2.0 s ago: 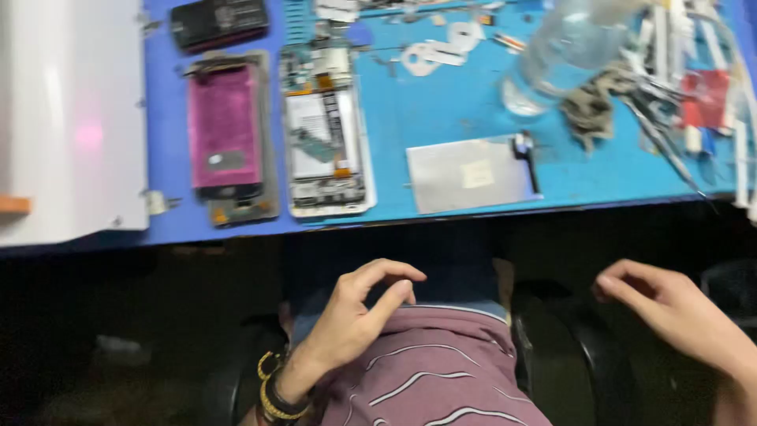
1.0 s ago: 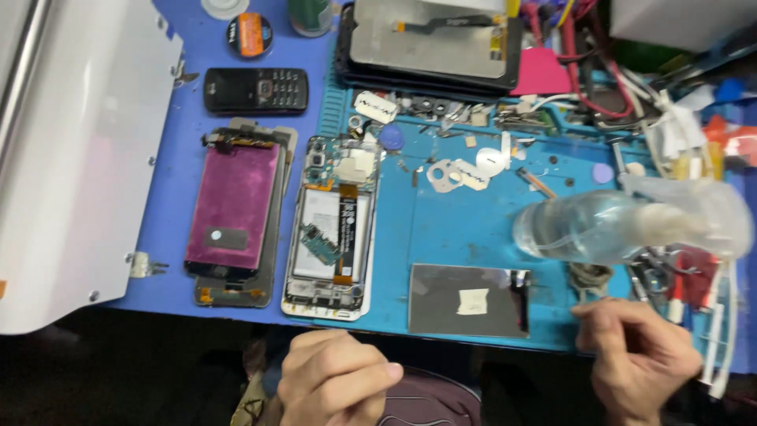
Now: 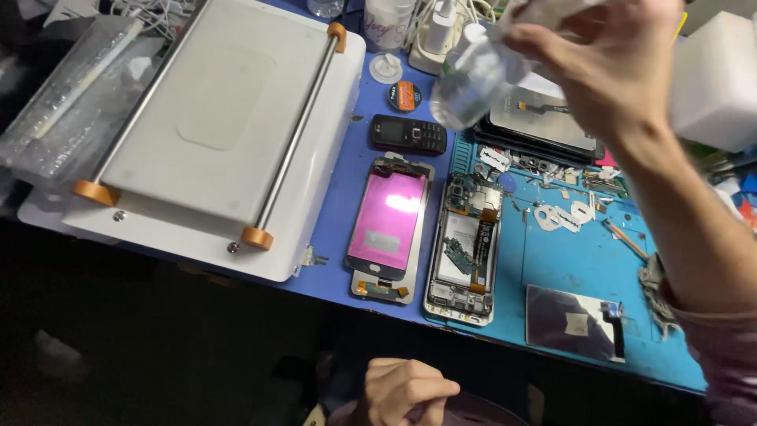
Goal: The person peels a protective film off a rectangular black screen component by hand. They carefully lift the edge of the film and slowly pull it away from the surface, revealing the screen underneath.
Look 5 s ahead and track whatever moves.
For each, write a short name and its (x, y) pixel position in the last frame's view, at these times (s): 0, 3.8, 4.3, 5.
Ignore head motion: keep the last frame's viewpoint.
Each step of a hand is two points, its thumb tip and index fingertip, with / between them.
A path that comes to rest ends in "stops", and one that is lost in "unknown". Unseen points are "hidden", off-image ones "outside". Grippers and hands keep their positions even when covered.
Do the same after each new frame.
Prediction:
clear plastic spray bottle: (494, 62) (400, 123) stops
right hand: (508, 33)/(528, 3) (662, 351)/(670, 339) unknown

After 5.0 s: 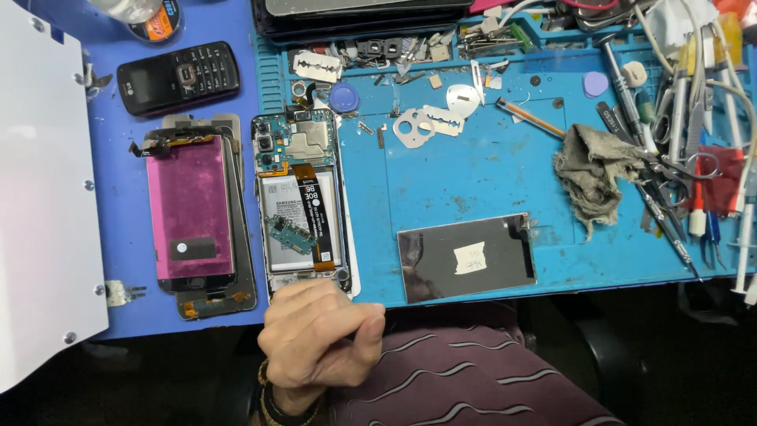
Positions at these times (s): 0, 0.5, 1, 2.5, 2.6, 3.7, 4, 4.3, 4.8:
rectangular black screen panel: (466, 258) (466, 258) (466, 258) (487, 233) (488, 222) (548, 184) (514, 198) (496, 230) (508, 196)
left hand: (378, 305)/(375, 317) (377, 307)/(376, 322) (405, 302)/(405, 298) (510, 313)/(521, 293) (531, 314)/(522, 282) (504, 258)/(488, 209) (462, 252)/(462, 233) (444, 267)/(468, 239) (475, 217)/(480, 169)

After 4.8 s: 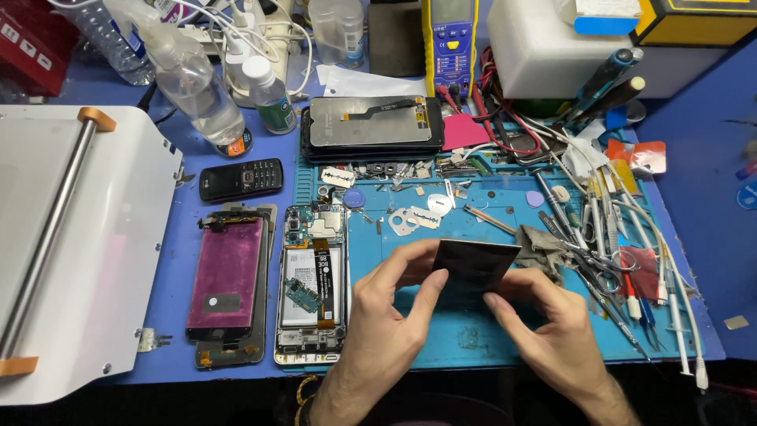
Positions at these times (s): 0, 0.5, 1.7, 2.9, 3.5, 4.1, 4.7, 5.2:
rectangular black screen panel: (470, 275) (464, 265) (453, 270) (451, 275) (449, 271) (458, 273) (460, 274) (454, 265)
left hand: (442, 281)/(442, 248) (432, 275)/(435, 244) (442, 283)/(408, 222) (428, 235)/(425, 235) (456, 223)/(452, 222) (466, 231)/(464, 225) (467, 235)/(466, 224) (455, 227)/(458, 218)
right hand: (490, 307)/(491, 283) (493, 297)/(498, 267) (483, 309)/(488, 270) (484, 232)/(482, 233) (478, 234)/(472, 230) (486, 233)/(480, 231) (490, 237)/(480, 229) (482, 234)/(477, 223)

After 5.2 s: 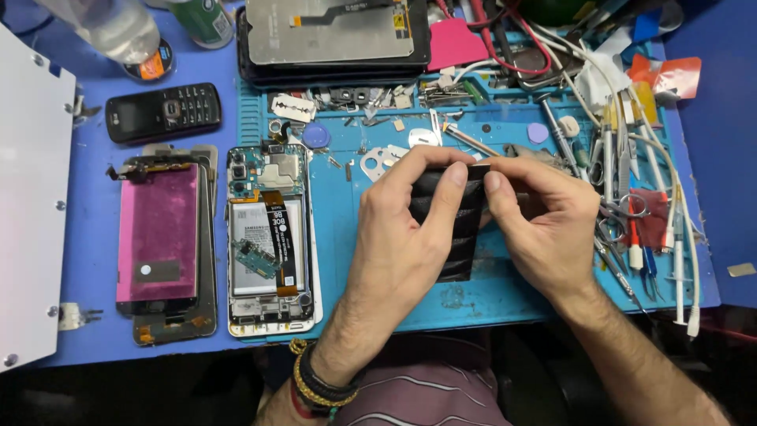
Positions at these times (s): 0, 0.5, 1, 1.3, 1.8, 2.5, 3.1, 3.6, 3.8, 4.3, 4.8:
rectangular black screen panel: (457, 222) (457, 233) (451, 236) (452, 233) (451, 234) (460, 229) (471, 236) (470, 237) (468, 237) (468, 234) (460, 230)
left hand: (462, 179)/(466, 166) (476, 187)/(470, 179) (475, 185)/(462, 182) (468, 199)/(461, 181) (475, 190)/(459, 183) (474, 174)/(462, 174) (486, 181)/(473, 181) (487, 181)/(471, 183) (485, 182)/(470, 183) (483, 179)/(468, 181) (471, 180)/(457, 177)
right hand: (491, 183)/(486, 168) (498, 181)/(488, 180) (490, 199)/(484, 179) (491, 181)/(487, 181) (502, 189)/(487, 182) (496, 181)/(486, 181) (507, 183)/(490, 181) (505, 190)/(490, 181) (509, 192)/(492, 177) (512, 184)/(491, 178) (497, 180)/(485, 179)

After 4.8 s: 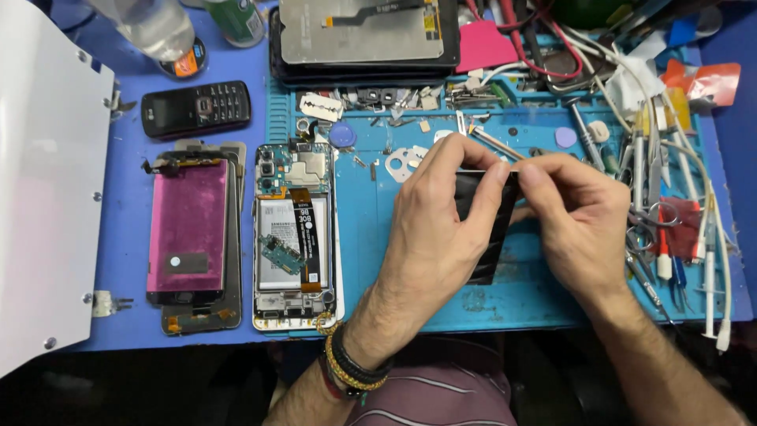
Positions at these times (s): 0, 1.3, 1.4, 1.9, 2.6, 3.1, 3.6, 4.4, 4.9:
left hand: (502, 174)/(487, 171) (507, 182)/(492, 180) (506, 185)/(495, 178) (518, 189)/(494, 185) (514, 185)/(490, 181) (539, 173)/(508, 172) (531, 175)/(513, 177) (528, 177)/(503, 171) (532, 182)/(508, 174)
right hand: (523, 176)/(511, 175) (530, 193)/(512, 185) (529, 193)/(514, 185) (525, 195)/(517, 190) (526, 194)/(516, 189) (531, 191)/(519, 188) (532, 194)/(520, 192) (533, 189)/(520, 189) (535, 188)/(520, 190)

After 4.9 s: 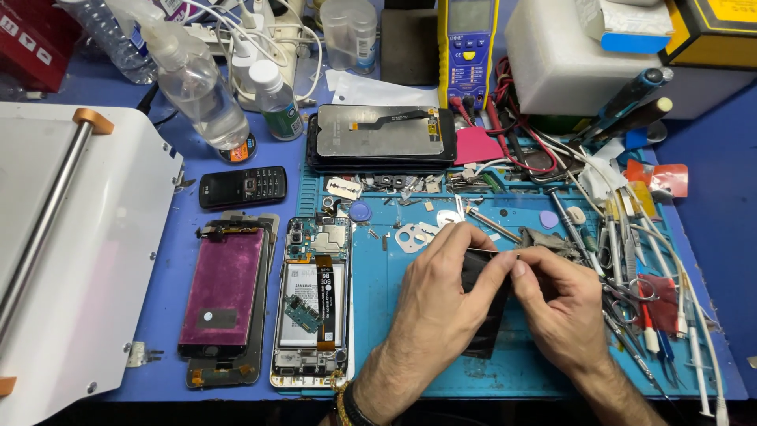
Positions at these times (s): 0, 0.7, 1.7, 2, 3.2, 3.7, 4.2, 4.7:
left hand: (506, 260)/(488, 254) (486, 252)/(477, 246) (481, 251)/(470, 253) (481, 252)/(476, 257) (472, 261)/(469, 260) (483, 250)/(477, 252) (481, 262)/(488, 251) (483, 255)/(476, 251)
right hand: (516, 267)/(504, 269) (509, 266)/(502, 266) (512, 265)/(503, 261) (508, 265)/(498, 265) (506, 261)/(495, 256) (543, 258)/(501, 246) (499, 257)/(496, 259) (498, 258)/(494, 259)

